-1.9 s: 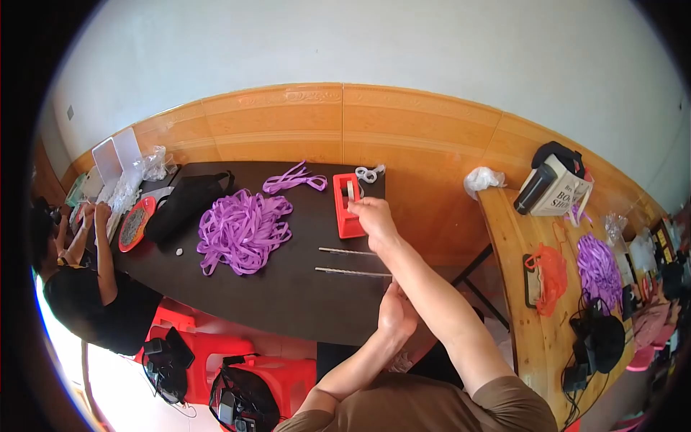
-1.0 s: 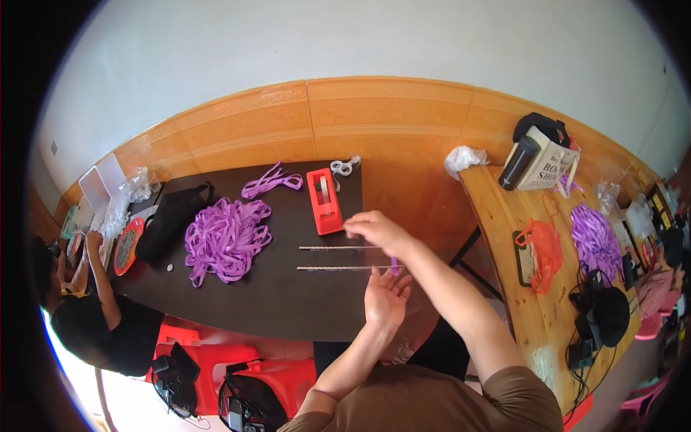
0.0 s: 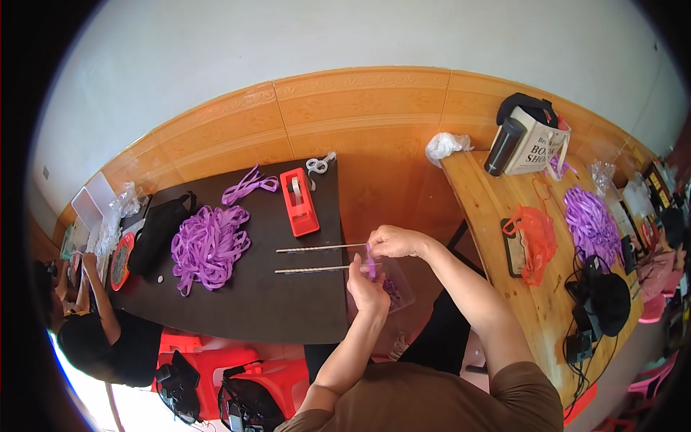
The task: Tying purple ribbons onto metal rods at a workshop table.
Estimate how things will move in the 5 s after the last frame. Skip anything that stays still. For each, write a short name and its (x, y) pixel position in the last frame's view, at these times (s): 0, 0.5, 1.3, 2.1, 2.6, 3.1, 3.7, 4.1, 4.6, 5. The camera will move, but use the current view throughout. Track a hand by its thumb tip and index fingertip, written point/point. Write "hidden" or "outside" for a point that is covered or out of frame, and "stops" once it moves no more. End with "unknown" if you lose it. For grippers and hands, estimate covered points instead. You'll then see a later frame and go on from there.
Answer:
left hand: (352, 259)/(365, 265) (364, 255)/(364, 258) (368, 253)/(363, 269) (365, 260)/(369, 262) (369, 261)/(372, 268) stops
right hand: (374, 256)/(379, 260) (373, 254)/(387, 257) (366, 238)/(386, 255) (381, 256)/(378, 256) (369, 256)/(367, 258) (374, 240)/(363, 224) (367, 248)/(352, 241) (370, 257)/(370, 257) (373, 256)/(373, 256) (383, 257)/(373, 249)

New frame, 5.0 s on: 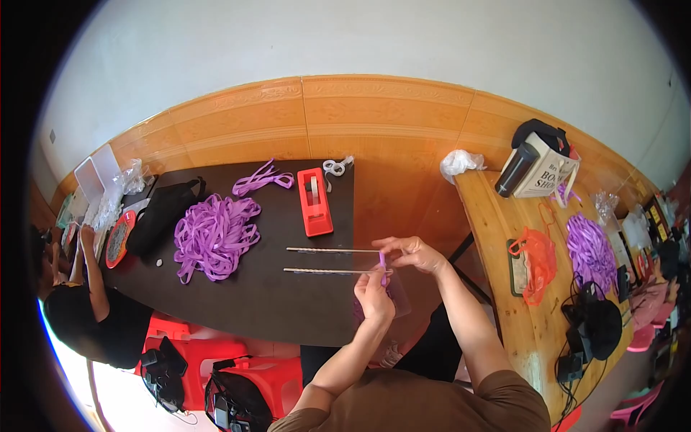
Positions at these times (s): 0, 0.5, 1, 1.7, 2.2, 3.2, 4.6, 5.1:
purple ribbon: (382, 266) (384, 265) (403, 269) hidden hidden hidden hidden hidden
purple ribbon: hidden hidden hidden hidden hidden (277, 220) (379, 256) (376, 268)
left hand: (380, 268)/(382, 268) (380, 271)/(382, 273) (392, 341)/(396, 340) (253, 232)/(252, 233) (275, 232)/(275, 229) (277, 230)/(280, 220) (380, 272)/(383, 268) (378, 282)/(381, 280)
right hand: (393, 265)/(383, 256) (392, 254)/(383, 253) (401, 257)/(403, 259) (411, 270)/(410, 269) (393, 282)/(392, 276) (382, 301)/(380, 293) (382, 246)/(377, 241) (376, 303)/(373, 297)

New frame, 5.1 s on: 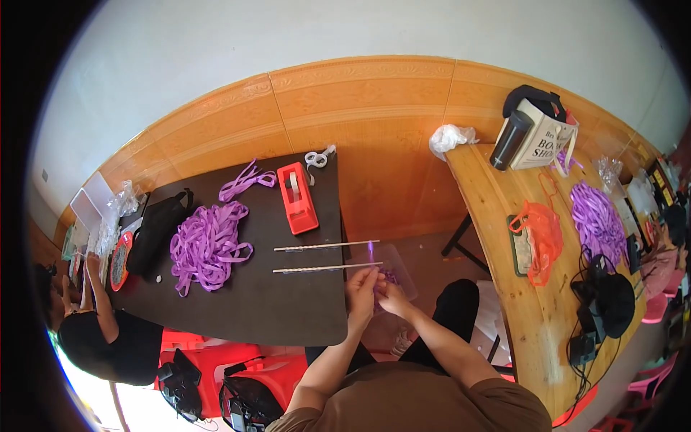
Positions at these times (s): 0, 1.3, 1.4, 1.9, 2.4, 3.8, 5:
purple ribbon: (371, 257) (377, 289) (377, 288) (379, 299) (377, 290) (358, 216) (372, 254)
left hand: (374, 273)/(377, 270) (381, 315)/(377, 314) (380, 302)/(377, 301) (373, 267)/(373, 264) (376, 270)/(383, 270) (311, 316)/(310, 289) (366, 248)/(364, 236)
right hand: (376, 293)/(372, 287) (380, 340)/(379, 338) (381, 344)/(379, 342) (383, 354)/(381, 352) (380, 349)/(376, 346) (368, 237)/(373, 243) (367, 233)/(372, 236)

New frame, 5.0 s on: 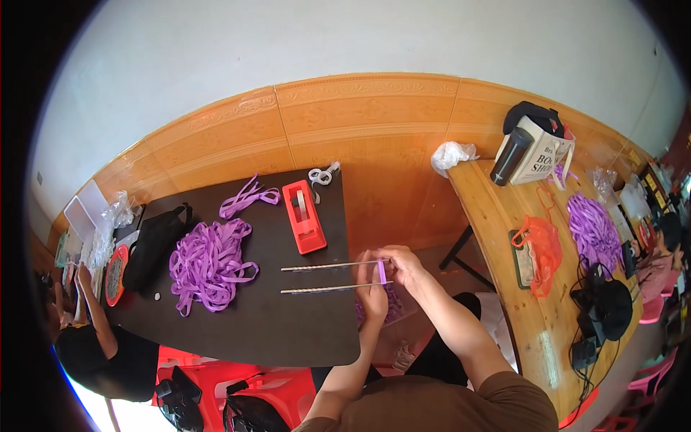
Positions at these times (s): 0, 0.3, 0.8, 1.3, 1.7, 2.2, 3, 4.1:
purple ribbon: (381, 271) (379, 271) (380, 286) (379, 282) (384, 284) (384, 289) (382, 292) (385, 295)
left hand: (376, 266)/(374, 254) (382, 266)/(385, 261) (382, 270)/(384, 265) (381, 271)/(383, 267) (383, 270)/(385, 266) (382, 271)/(385, 266) (384, 274)/(385, 269) (389, 311)/(396, 312)
right hand: (375, 250)/(381, 254) (385, 266)/(389, 268) (391, 309)/(394, 310) (398, 296)/(394, 287) (390, 309)/(388, 304) (411, 306)/(403, 301) (391, 321)/(388, 317) (406, 305)/(406, 297)

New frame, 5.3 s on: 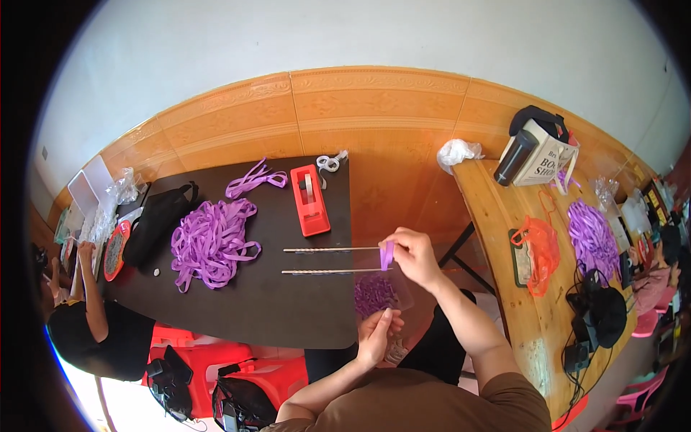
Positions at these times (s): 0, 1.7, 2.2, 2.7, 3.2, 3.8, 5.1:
left hand: (387, 313)/(399, 313) (378, 266)/(383, 259) (371, 276)/(381, 267) (370, 279)/(385, 272) (360, 275)/(386, 269) (366, 274)/(391, 268) (368, 276)/(387, 269)
right hand: (386, 246)/(386, 249) (380, 282)/(376, 280) (382, 282)/(380, 286) (382, 282)/(382, 288) (411, 247)/(407, 253) (313, 202)/(318, 209) (330, 227)/(333, 232)

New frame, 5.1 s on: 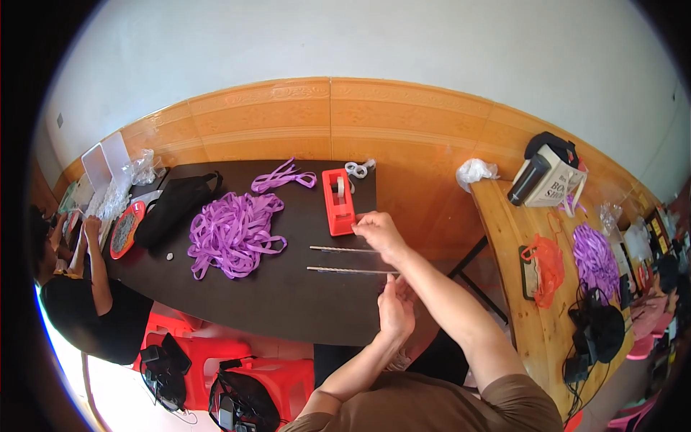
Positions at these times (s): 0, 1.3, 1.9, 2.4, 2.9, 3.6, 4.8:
left hand: (388, 279)/(405, 274) (385, 266)/(395, 274) (391, 264)/(396, 265) (396, 261)/(395, 273) (398, 262)/(399, 269) (395, 266)/(396, 271) (403, 270)/(405, 272)
right hand: (354, 229)/(357, 234) (408, 262)/(419, 261) (389, 248)/(415, 260) (388, 244)/(415, 260) (415, 242)/(410, 261) (412, 264)/(408, 266) (412, 252)/(407, 251)

